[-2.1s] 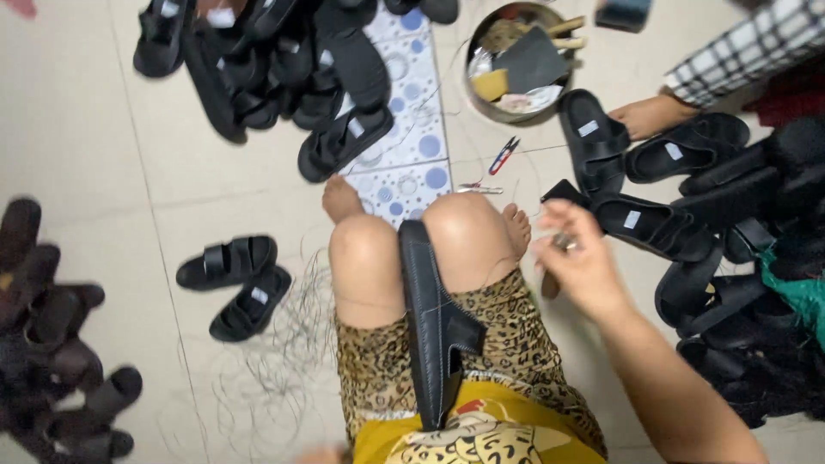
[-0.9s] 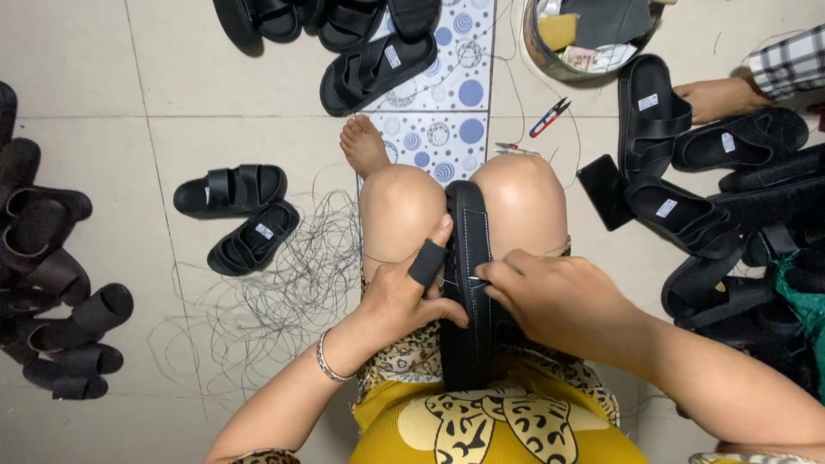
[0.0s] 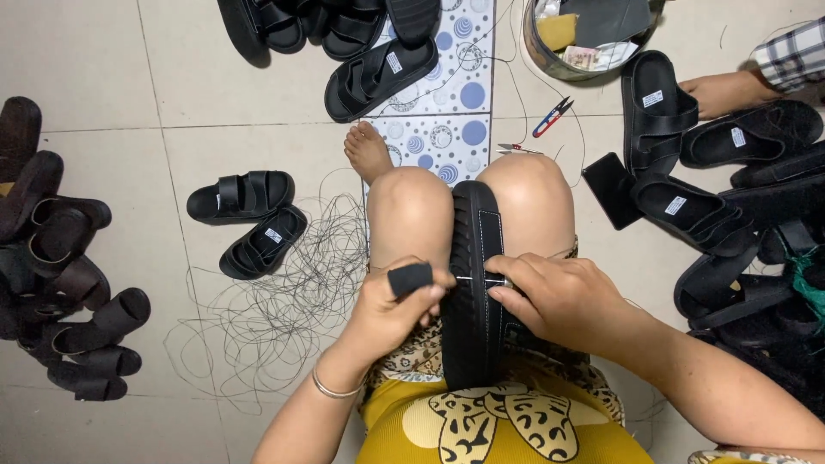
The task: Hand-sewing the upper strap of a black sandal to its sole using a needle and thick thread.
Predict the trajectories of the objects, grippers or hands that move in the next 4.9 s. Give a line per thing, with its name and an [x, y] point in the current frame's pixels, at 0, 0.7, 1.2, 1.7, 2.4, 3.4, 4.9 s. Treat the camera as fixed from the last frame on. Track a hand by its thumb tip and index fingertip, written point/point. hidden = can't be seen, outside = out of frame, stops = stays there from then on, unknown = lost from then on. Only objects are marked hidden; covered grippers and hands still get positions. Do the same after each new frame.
sewing awl with wooden handle: [500, 280] [498, 284] [549, 286] [578, 292] [534, 285] hidden [481, 275]
thick dark sewing thread: [451, 278] [408, 276] [427, 266] [502, 278] [455, 274] [419, 257] hidden
left hand: [438, 291]/[443, 286] [460, 303]/[463, 275] [357, 275]/[347, 251] [450, 301]/[450, 268] [445, 297]/[448, 275] [270, 135]/[297, 155] [475, 324]/[452, 215]
right hand: [497, 288]/[490, 261] [501, 289]/[495, 265] [532, 298]/[530, 301] [560, 294]/[562, 303] [523, 266]/[514, 246] [553, 256]/[561, 302] [489, 286]/[490, 272]

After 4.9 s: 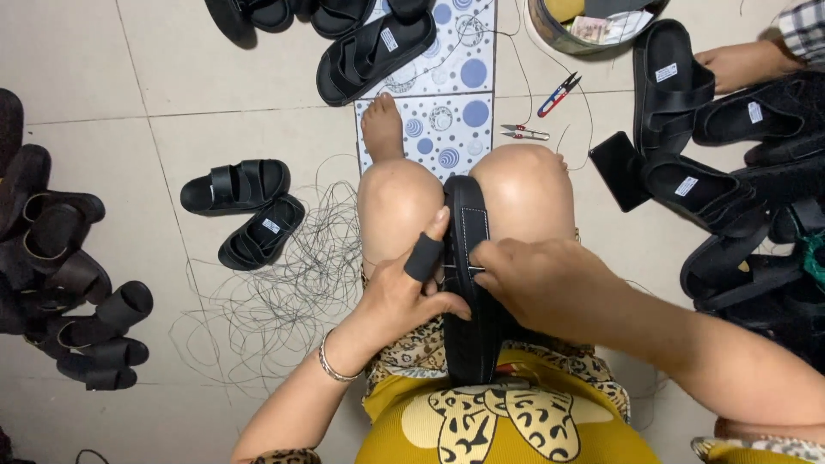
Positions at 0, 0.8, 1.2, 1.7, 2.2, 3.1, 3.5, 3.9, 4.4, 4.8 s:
black sandal with white stitching: [470, 282] [471, 285] [471, 285] [467, 265] [433, 248] [473, 271] stops
sewing awl with wooden handle: [480, 269] [516, 265] [538, 262] [483, 246] [535, 235] [656, 210] [549, 275] [550, 288] [682, 192] [659, 210]
thick dark sewing thread: hidden [459, 265] [447, 264] hidden hidden [496, 274] [486, 285] [482, 286] [494, 271] [446, 266]
left hand: [474, 321]/[448, 210] [399, 264]/[406, 250] [476, 328]/[417, 245] [507, 309]/[454, 305] [442, 276]/[402, 211] [441, 303]/[433, 299] [471, 306]/[457, 305] [478, 346]/[462, 351] [436, 287]/[428, 294] [433, 217]/[449, 209]
right hand: [488, 281]/[489, 266] [585, 300]/[580, 300] [511, 283]/[511, 291] [500, 255]/[507, 249] [468, 241]/[460, 239] [622, 195]/[624, 193] [523, 270]/[520, 264] [527, 280]/[524, 295] [660, 167]/[666, 174] [522, 309]/[516, 274]

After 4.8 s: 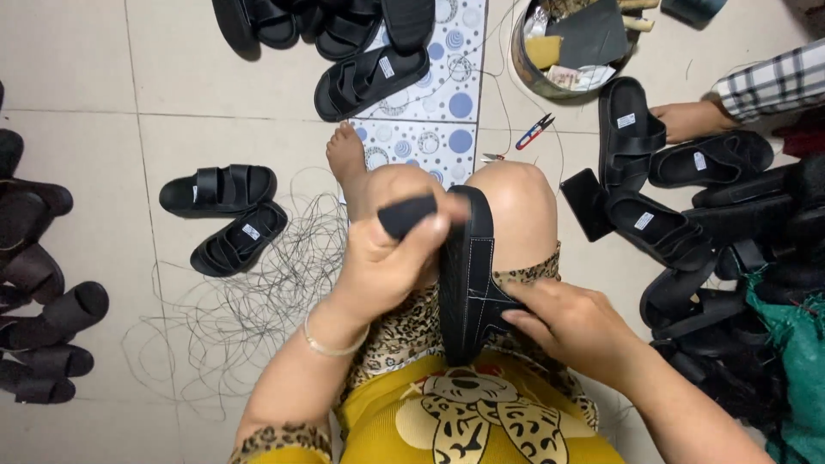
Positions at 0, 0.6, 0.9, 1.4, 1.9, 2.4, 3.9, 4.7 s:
sewing awl with wooden handle: [636, 232] [610, 251] [537, 284] [525, 276] [492, 269] [557, 275] [494, 271] [630, 281]
thick dark sewing thread: [456, 267] [438, 274] [448, 280] [541, 261] [533, 269] [526, 276] [451, 263] [490, 273]
left hand: [447, 219]/[462, 213] [292, 139]/[284, 154] [436, 290]/[423, 206] [457, 305]/[453, 204] [456, 283]/[449, 234] [456, 279]/[465, 260] [444, 271]/[446, 266] [437, 267]/[440, 233]
right hand: [512, 318]/[508, 285] [599, 227]/[611, 204] [529, 304]/[504, 275] [522, 305]/[488, 275] [497, 278]/[487, 243] [585, 285]/[566, 238] [493, 277]/[494, 245] [600, 303]/[582, 259]

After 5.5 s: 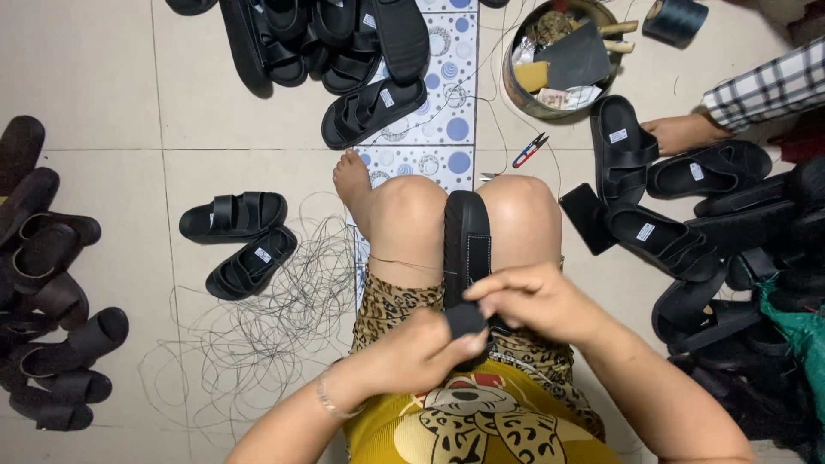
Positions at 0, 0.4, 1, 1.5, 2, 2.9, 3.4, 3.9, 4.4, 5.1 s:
sewing awl with wooden handle: [723, 202] [769, 168] hidden hidden [530, 274] [499, 273] [603, 281] [525, 292] hidden hidden
thick dark sewing thread: [412, 267] [487, 272] [441, 249] [421, 247] [504, 227] [461, 272] [488, 269] [494, 284] [474, 270] [480, 277]
left hand: [473, 336]/[471, 341] [434, 298]/[436, 317] [390, 133]/[417, 139] [346, 206]/[337, 170] [465, 309]/[454, 205] [454, 282]/[461, 259] [401, 254]/[395, 232] [498, 323]/[491, 330] [437, 272]/[428, 243] [428, 320]/[407, 341]
right hand: [492, 302]/[471, 294] [727, 147]/[725, 146] [530, 286]/[520, 318] [565, 275]/[546, 237] [520, 300]/[493, 273] [495, 281]/[494, 248] [583, 299]/[558, 260] [538, 291]/[513, 285] [524, 286]/[511, 257] [656, 204]/[661, 200]

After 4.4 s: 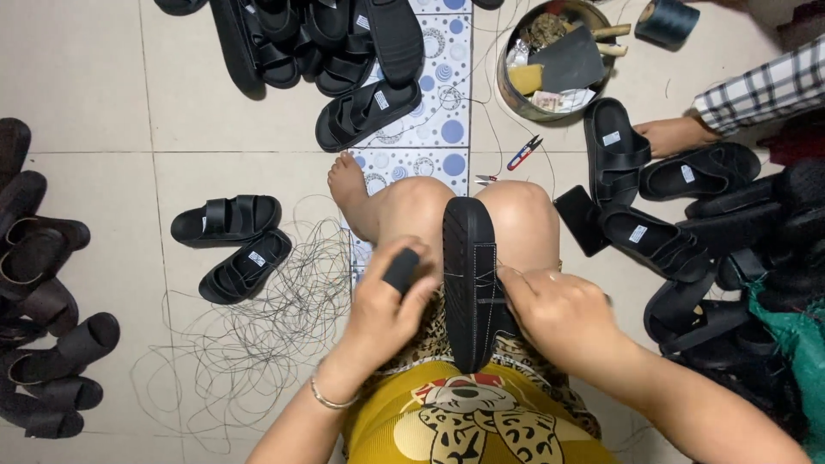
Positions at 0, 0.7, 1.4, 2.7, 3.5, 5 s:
black sandal with white stitching: [472, 285] [469, 287] [469, 287] [469, 268] [465, 254] [465, 254]
sewing awl with wooden handle: hidden hidden hidden hidden [615, 295] [532, 262]
thick dark sewing thread: [470, 276] [477, 283] [429, 241] hidden [530, 277] [476, 256]
left hand: [433, 278]/[423, 249] [424, 326]/[403, 347] [337, 72]/[363, 81] [467, 307]/[460, 207] [467, 301]/[427, 232] [421, 271]/[415, 239]
right hand: [520, 292]/[507, 263] [653, 210]/[657, 205] [563, 256]/[537, 300] [496, 280]/[491, 272] [605, 310]/[572, 269] [518, 263]/[517, 274]

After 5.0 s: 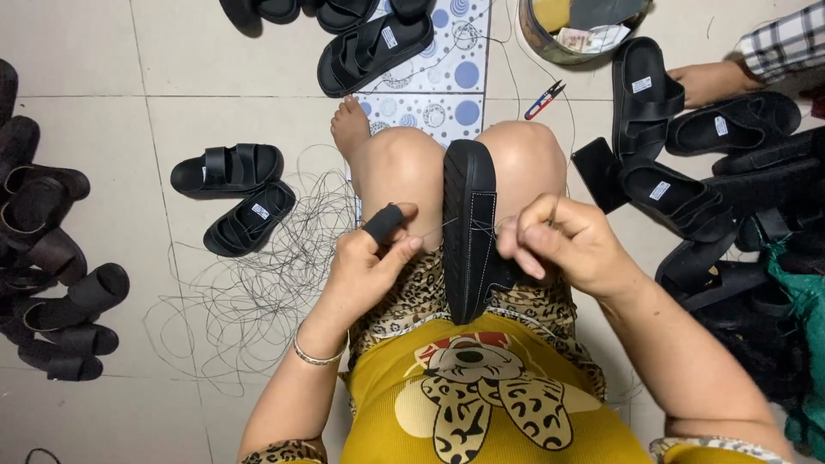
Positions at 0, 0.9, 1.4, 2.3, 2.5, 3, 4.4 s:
black sandal with white stitching: [472, 233] [462, 257] [465, 257] [466, 256] [469, 254] [471, 251] [465, 260]
sewing awl with wooden handle: [541, 238] [564, 238] [576, 237] [531, 252] [513, 246] [489, 239] [782, 128]
thick dark sewing thread: [480, 229] [513, 200] [411, 210] [554, 225] [554, 225] [451, 230] [591, 183]
left hand: [419, 244]/[413, 209] [419, 122]/[431, 102] [305, 89]/[312, 117] [457, 274]/[464, 177] [466, 272]/[467, 175] [425, 272]/[438, 260] [429, 254]/[426, 267]
right hand: [525, 240]/[524, 252] [503, 283]/[499, 247] [572, 200]/[572, 213] [526, 274]/[491, 239] [519, 263]/[494, 232] [491, 243]/[492, 204] [733, 104]/[742, 105]

